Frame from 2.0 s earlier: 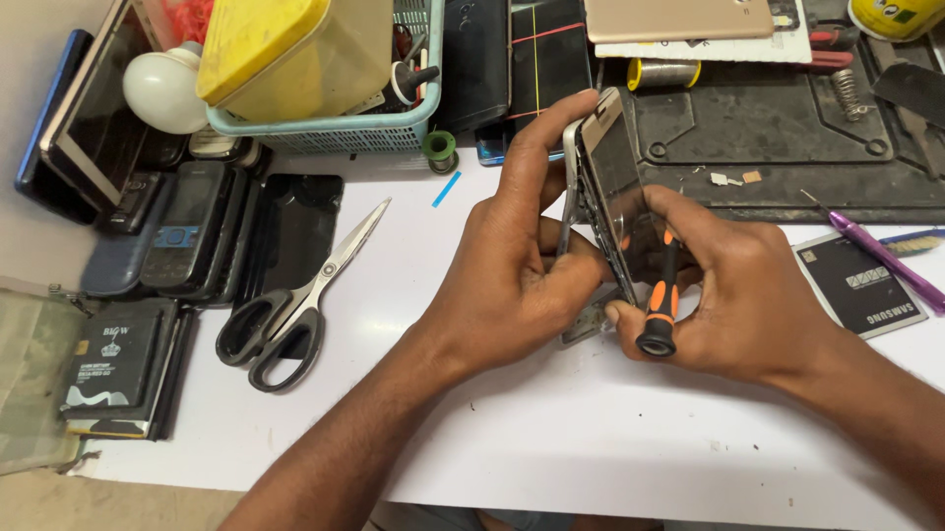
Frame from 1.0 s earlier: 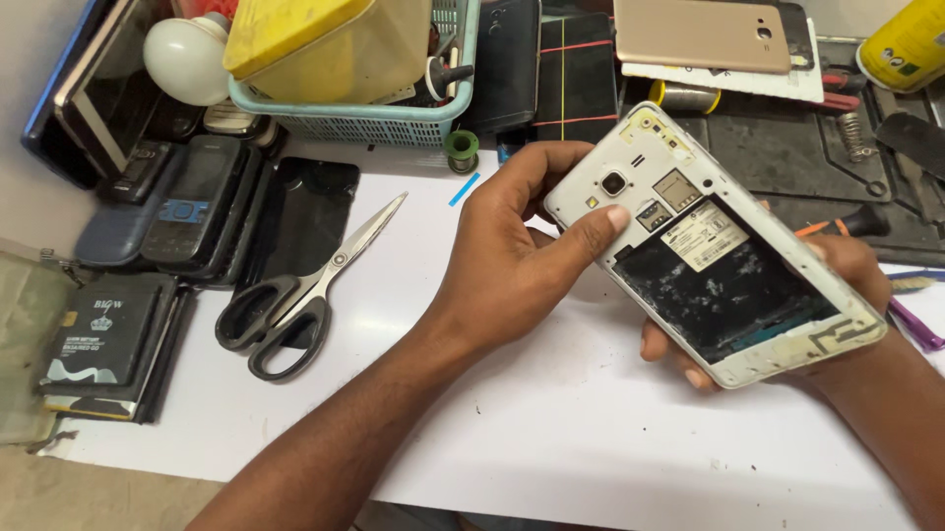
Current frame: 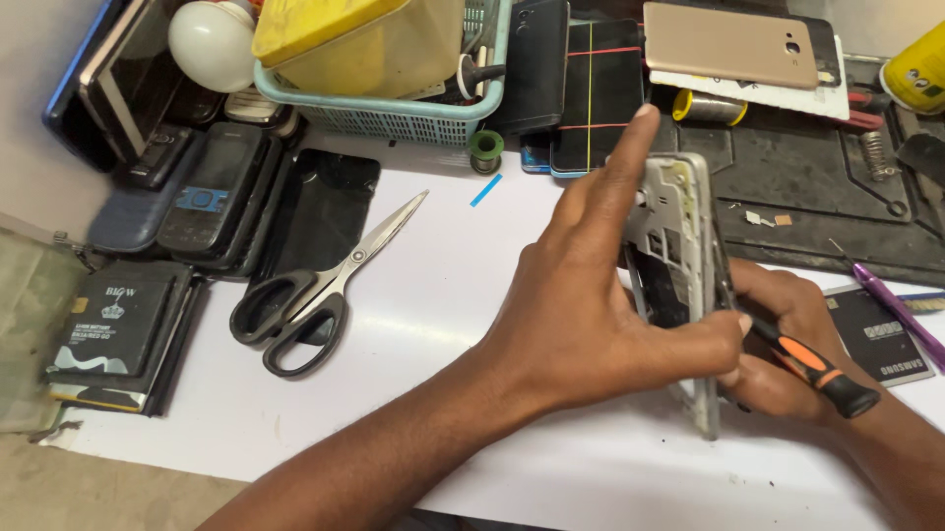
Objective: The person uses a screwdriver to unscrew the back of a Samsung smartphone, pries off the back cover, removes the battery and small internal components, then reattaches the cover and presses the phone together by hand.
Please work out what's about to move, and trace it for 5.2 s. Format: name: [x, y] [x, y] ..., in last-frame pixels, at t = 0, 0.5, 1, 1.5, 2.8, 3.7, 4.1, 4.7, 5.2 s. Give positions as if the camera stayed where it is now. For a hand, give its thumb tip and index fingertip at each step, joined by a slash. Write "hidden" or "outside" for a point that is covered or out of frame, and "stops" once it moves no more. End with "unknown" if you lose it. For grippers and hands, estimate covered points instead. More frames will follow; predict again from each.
gold Samsung smartphone without back cover: [679, 283] [703, 282] [763, 258] [754, 265] [681, 259] [676, 277] [672, 312] [661, 302] [656, 323]
orange and black screwdriver: [797, 357] [846, 323] [918, 270] [909, 277] [802, 341] [774, 349] [774, 368] [763, 374] [781, 380]
left hand: [713, 340]/[626, 130] [717, 304]/[628, 142] [695, 253]/[678, 163] [692, 264]/[666, 172] [768, 352]/[662, 200] [742, 351]/[673, 253] [671, 387]/[631, 286] [712, 363]/[627, 277] [662, 387]/[603, 279]
right hand: [707, 356]/[690, 292] [775, 352]/[683, 309] [895, 267]/[712, 254] [895, 269]/[714, 248] [736, 345]/[717, 247] [709, 354]/[689, 263] [719, 406]/[662, 323] [703, 399]/[651, 304] [727, 417]/[667, 360]

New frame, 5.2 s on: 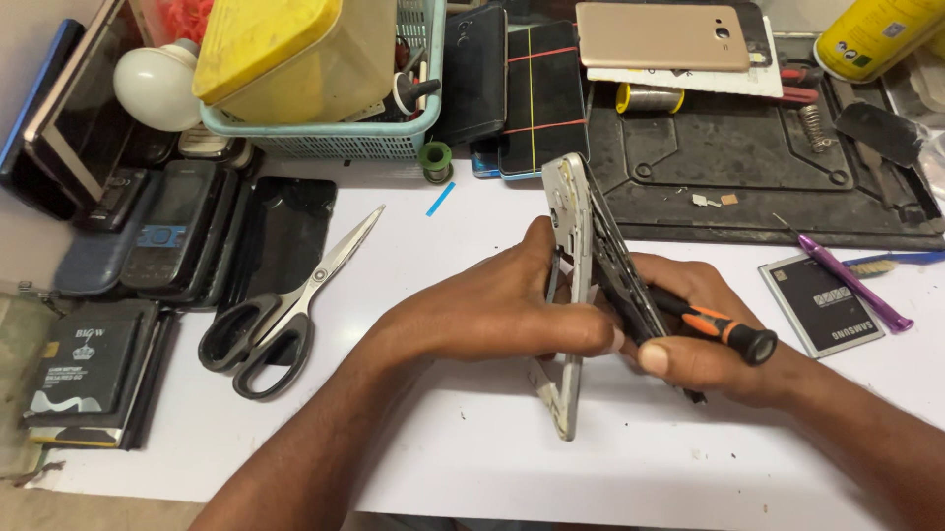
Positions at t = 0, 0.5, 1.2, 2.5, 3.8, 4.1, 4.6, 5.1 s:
gold Samsung smartphone without back cover: [594, 283] [596, 272] [672, 250] [648, 235] [677, 233] [670, 247] [684, 238] [688, 235]
orange and black screwdriver: [703, 320] [694, 315] [786, 293] hidden [670, 185] stops
left hand: [593, 339]/[550, 251] [624, 318]/[556, 250] [558, 240]/[584, 110] [653, 320]/[611, 261] [655, 303]/[632, 288] [656, 296]/[636, 299] [655, 295]/[638, 298] [664, 296]/[650, 292]
right hand: [656, 361]/[613, 319] [638, 344]/[601, 303] [764, 242]/[613, 267] [709, 251]/[637, 214] [680, 252]/[650, 216] [682, 258]/[651, 226] [686, 264]/[670, 203] [681, 260]/[688, 213]

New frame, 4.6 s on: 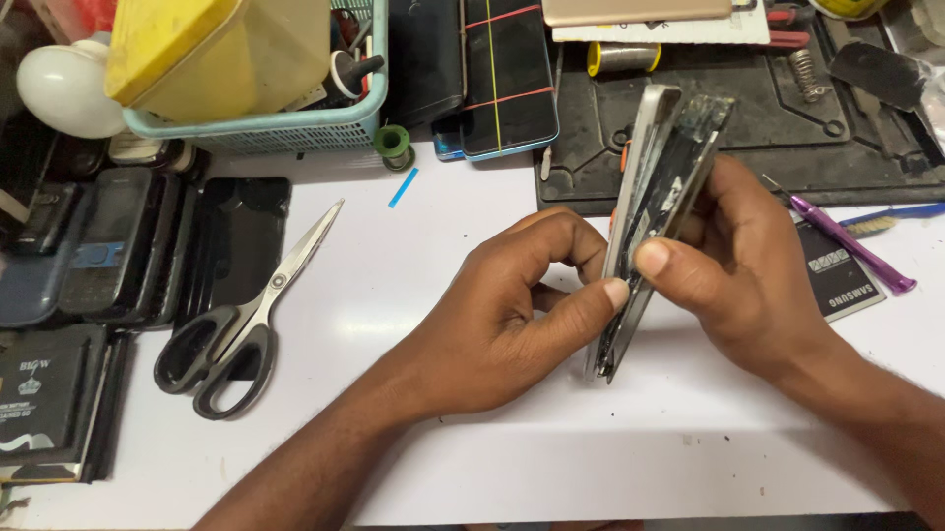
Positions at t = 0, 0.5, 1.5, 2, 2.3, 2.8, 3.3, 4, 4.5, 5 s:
gold Samsung smartphone without back cover: [653, 221] [657, 217] [617, 242] [650, 217] [623, 196] [645, 204] [647, 202] [637, 211] [627, 212] [620, 207]
left hand: [618, 292]/[603, 294] [628, 294]/[616, 287] [611, 273]/[605, 276] [620, 298]/[630, 234] [560, 237]/[582, 190] [524, 227]/[554, 175] [544, 265]/[554, 180] [535, 278]/[545, 195] [540, 276]/[540, 187] [535, 262]/[524, 170]
right hand: [656, 252]/[641, 178] [650, 247]/[662, 188] [636, 217]/[615, 254] [689, 166]/[628, 232] [700, 150]/[641, 208] [738, 118]/[701, 136] [759, 111]/[736, 124] [759, 125]/[724, 153] [741, 131]/[706, 147] [731, 136]/[700, 159]

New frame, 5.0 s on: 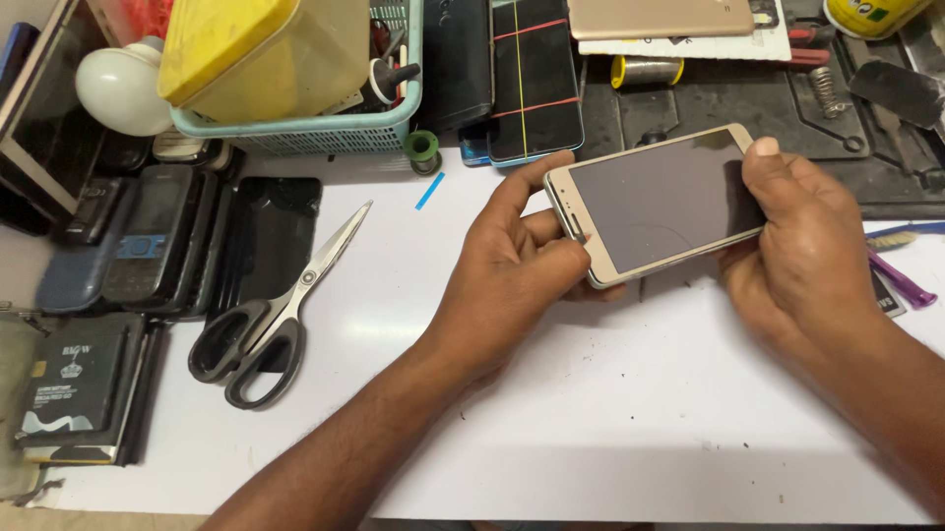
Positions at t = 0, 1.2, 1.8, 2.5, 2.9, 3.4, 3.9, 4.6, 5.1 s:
gold Samsung smartphone without back cover: [659, 204] [664, 194] [643, 211] [607, 217] [629, 237] [628, 242] [640, 265] [624, 231] [610, 243]
left hand: [575, 254]/[562, 165] [583, 255]/[582, 176] [557, 265]/[534, 155] [473, 173]/[510, 140] [517, 177]/[550, 148] [533, 206]/[556, 167] [532, 199]/[533, 170] [545, 182]/[566, 171] [500, 165]/[535, 184]
right hand: [773, 135]/[739, 159] [790, 136]/[748, 143] [741, 159]/[705, 160] [673, 223]/[662, 220] [667, 208]/[656, 240] [680, 203]/[656, 245] [678, 209]/[648, 265] [684, 208]/[647, 235] [640, 290]/[638, 249]

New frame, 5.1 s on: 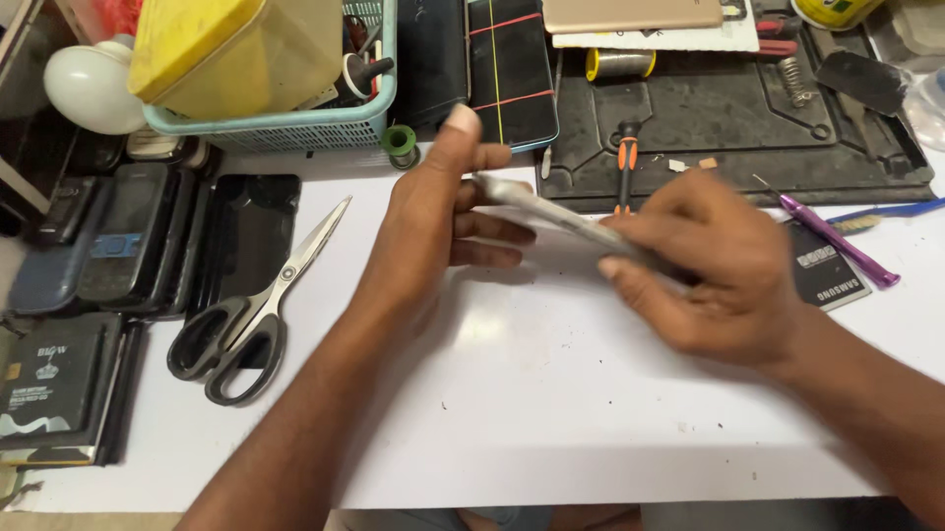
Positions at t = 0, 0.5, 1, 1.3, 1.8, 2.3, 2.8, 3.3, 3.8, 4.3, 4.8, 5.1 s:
gold Samsung smartphone without back cover: [583, 226] [512, 302] [554, 359] [558, 357] [562, 369] stops
orange and black screwdriver: [626, 170] [626, 170] [658, 145] [780, 89] [727, 190] stops
small key-shaped phone component: hidden hidden [715, 303] [715, 303] [704, 331] [626, 379] [589, 339] [601, 322] [595, 311] [702, 139] [755, 153] [755, 153]
purple precision screwdriver: [837, 240] [837, 240] [837, 240] [837, 240] [837, 240] [837, 240] [837, 240] [837, 240] [837, 240] [837, 240] [794, 257] [876, 179]
blue toothbrush: [889, 214] [889, 214] [889, 214] [889, 214] [889, 214] [889, 214] [889, 214] [889, 214] [889, 214] [889, 214] [889, 214] [900, 267]
left hand: [467, 145]/[506, 166] [447, 237]/[500, 170] [494, 326]/[550, 273] [514, 386]/[548, 286] [515, 451]/[524, 310] [613, 417]/[613, 365] [572, 352]/[563, 339] [575, 339]/[558, 332] [548, 342]/[540, 332] [542, 339]/[523, 277] [541, 323]/[535, 287] [543, 318]/[537, 290]
right hand: [605, 264]/[602, 224] [632, 205]/[675, 223] [677, 198]/[691, 201] [826, 158]/[835, 164] [729, 337]/[739, 309] [651, 406]/[642, 380] [604, 355]/[616, 313] [603, 344]/[607, 341] [597, 345]/[596, 326] [702, 160]/[706, 123] [807, 288]/[815, 267] [884, 177]/[869, 154]

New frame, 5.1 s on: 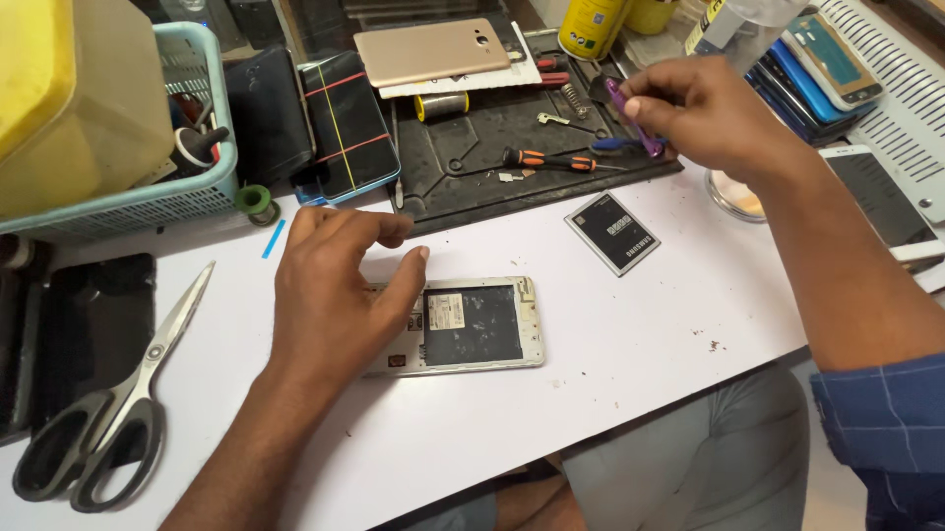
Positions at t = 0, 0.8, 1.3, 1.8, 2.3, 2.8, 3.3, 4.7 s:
purple precision screwdriver: [633, 118] [685, 102] [759, 148] [736, 177] [695, 190] [695, 190] [695, 190] hidden
blue toothbrush: [628, 145] [726, 159] [772, 166] [751, 195] [728, 172] [728, 172] hidden hidden
black and silver Samsung battery: [613, 233] [613, 233] [613, 233] [613, 233] [620, 224] [573, 115] [501, 103] hidden
left hand: [414, 255]/[404, 235] [420, 254]/[409, 232] [427, 251]/[416, 230] [431, 249]/[420, 228] [431, 253]/[417, 227] [443, 256]/[426, 226] [428, 244]/[407, 200] [491, 197]/[450, 150]
right hand: [630, 110]/[620, 99] [684, 104]/[672, 90] [733, 184]/[761, 179] [738, 197]/[749, 198] [612, 256]/[642, 186] [575, 152]/[561, 55] [517, 81]/[504, 27] unknown

